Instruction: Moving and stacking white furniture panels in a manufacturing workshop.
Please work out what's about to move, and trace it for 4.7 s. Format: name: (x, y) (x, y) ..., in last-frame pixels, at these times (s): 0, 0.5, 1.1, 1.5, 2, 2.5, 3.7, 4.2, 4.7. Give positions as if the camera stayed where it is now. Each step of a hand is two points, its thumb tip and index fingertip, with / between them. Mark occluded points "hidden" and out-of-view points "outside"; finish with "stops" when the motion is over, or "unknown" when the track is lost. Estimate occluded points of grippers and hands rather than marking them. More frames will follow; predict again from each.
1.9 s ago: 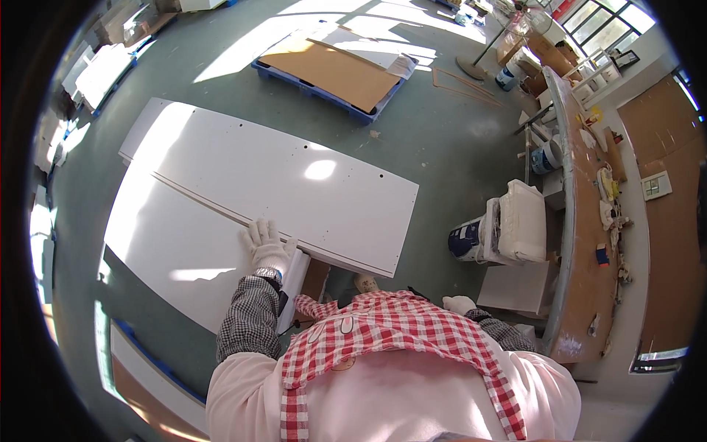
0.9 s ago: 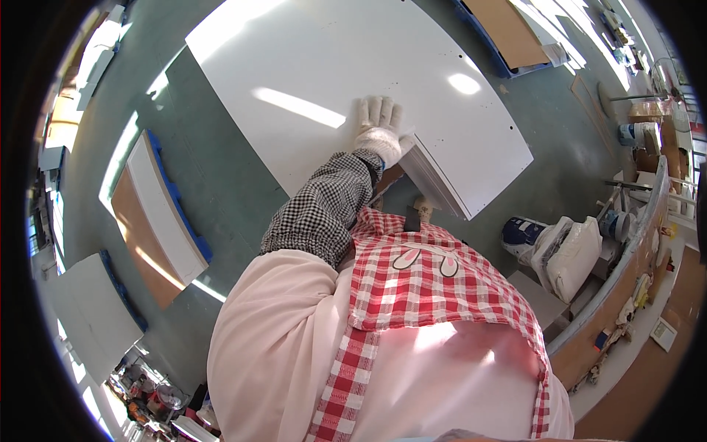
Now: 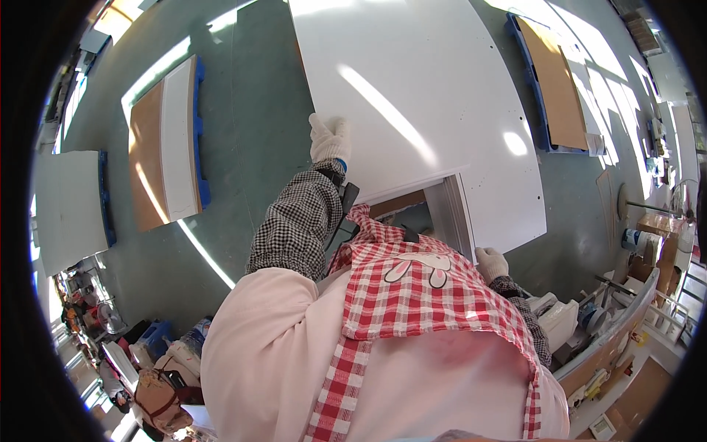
white furniture panel: (373, 88) (373, 66) (364, 60) (359, 52) (367, 49) (373, 69) (361, 97) (343, 91) (364, 76)
left hand: (341, 122)/(311, 116) (344, 125)/(315, 120) (344, 140)/(316, 134) (347, 143)/(316, 136) (347, 139)/(317, 130) (338, 132)/(309, 125) (329, 210)/(332, 215) (340, 189)/(344, 189) (244, 265)/(244, 261)
right hand: (477, 251)/(481, 249) (398, 173)/(399, 136) (372, 12)/outside (293, 27)/(298, 6) (375, 5)/outside (427, 137)/(427, 103) (436, 193)/(452, 149) (398, 185)/(421, 147) (364, 156)/(396, 134)

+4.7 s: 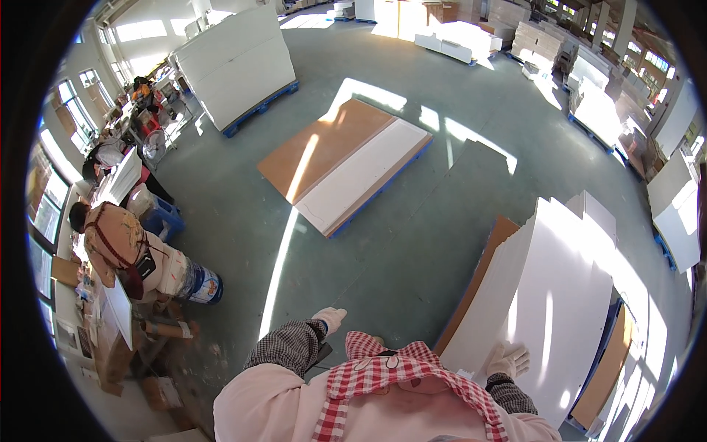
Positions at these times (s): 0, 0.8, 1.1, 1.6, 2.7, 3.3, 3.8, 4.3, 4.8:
white furniture panel: (547, 304) (544, 295) (542, 295) (541, 293) (538, 301) (531, 316) (534, 314) (531, 300) (546, 288)
left hand: (340, 322)/(340, 318) (480, 231)/(471, 223) (524, 281)/(537, 268) (548, 243)/(558, 231) (528, 251)/(548, 246) (515, 261)/(539, 268) (514, 253)/(525, 262) (512, 251)/(524, 263) (531, 251)/(542, 265)
right hand: (503, 348)/(527, 350) (506, 339)/(533, 339) (513, 343)/(534, 353) (510, 354)/(517, 379) (531, 299)/(540, 320) (403, 397)/(397, 398) (464, 396)/(445, 400) (467, 391)/(438, 387) (480, 402)/(450, 390)

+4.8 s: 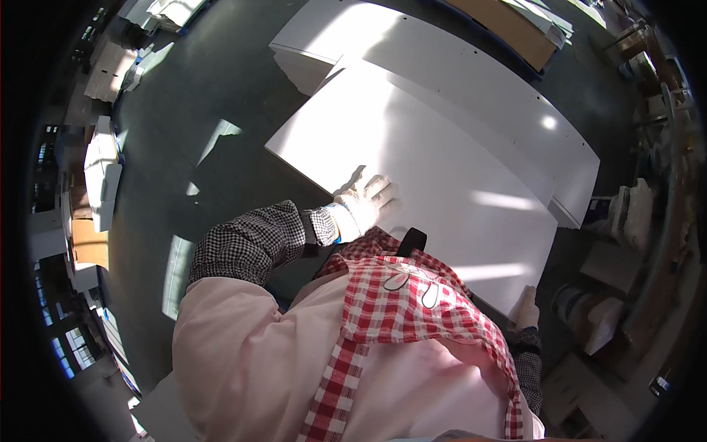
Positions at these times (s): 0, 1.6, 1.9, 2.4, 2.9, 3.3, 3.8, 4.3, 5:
white furniture panel: (425, 177) (453, 144) (445, 139) (435, 174) (434, 179) (423, 171) (411, 170) (416, 166) (437, 176)
left hand: (377, 219)/(399, 200) (293, 46)/(312, 52) (302, 67)/(302, 73) (321, 106)/(313, 119) (329, 96)/(324, 93) (453, 159)/(448, 127) (323, 137)/(305, 118) (324, 127)/(305, 110) (432, 110)/(421, 80)
right hand: (538, 284)/(516, 304) (575, 256)/(587, 251) (601, 249)/(589, 257) (566, 236)/(550, 243) (545, 226)/(539, 249) (503, 234)/(530, 227) (476, 232)/(501, 213) (476, 228)/(504, 213) (460, 228)/(491, 216)

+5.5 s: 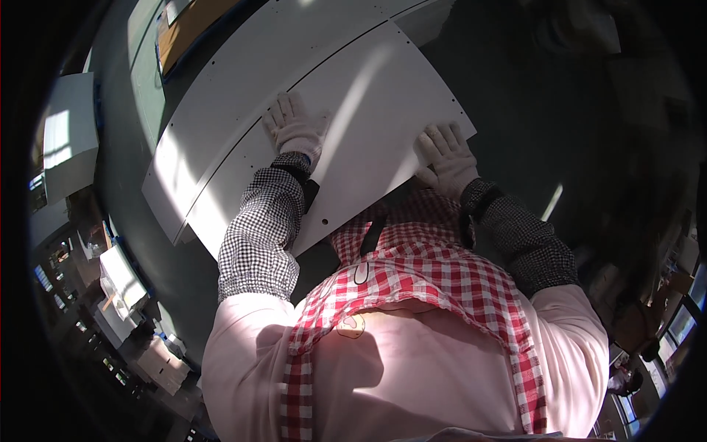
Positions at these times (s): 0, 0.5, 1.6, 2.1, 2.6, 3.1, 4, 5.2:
white furniture panel: (320, 149) (328, 145) (345, 134) (345, 134) (341, 131) (347, 129) (318, 132) (318, 132)
left hand: (325, 111)/(292, 90) (457, 153)/(451, 110) (396, 39)/(368, 22) (358, 75)/(327, 55) (363, 82)/(336, 58) (363, 90)/(335, 64) (361, 75)/(332, 54) unknown
right hand: (421, 171)/(425, 133) (497, 201)/(497, 202) (505, 189)/(503, 191) (491, 149)/(495, 135) (417, 98)/(418, 68) (379, 44)/(380, 23) (513, 224)/(511, 225) (578, 145)/(575, 147)

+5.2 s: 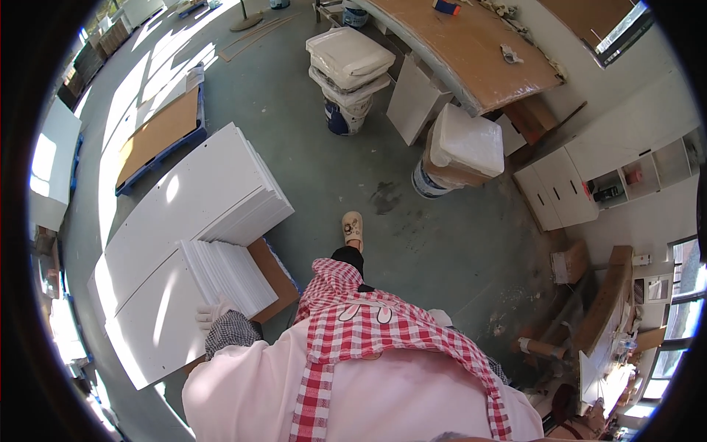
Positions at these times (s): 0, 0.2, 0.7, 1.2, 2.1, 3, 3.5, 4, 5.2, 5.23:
small white and blue eraser: hidden hidden hidden outside outside outside hidden hidden (183, 178) (177, 187)
right hand: (419, 319)/(422, 318) (442, 284)/(444, 290) (421, 100)/(424, 108) (420, 39)/(421, 34) (420, 44)/(421, 38) outside outside outside (177, 187)/(191, 199) (172, 195)/(186, 207)

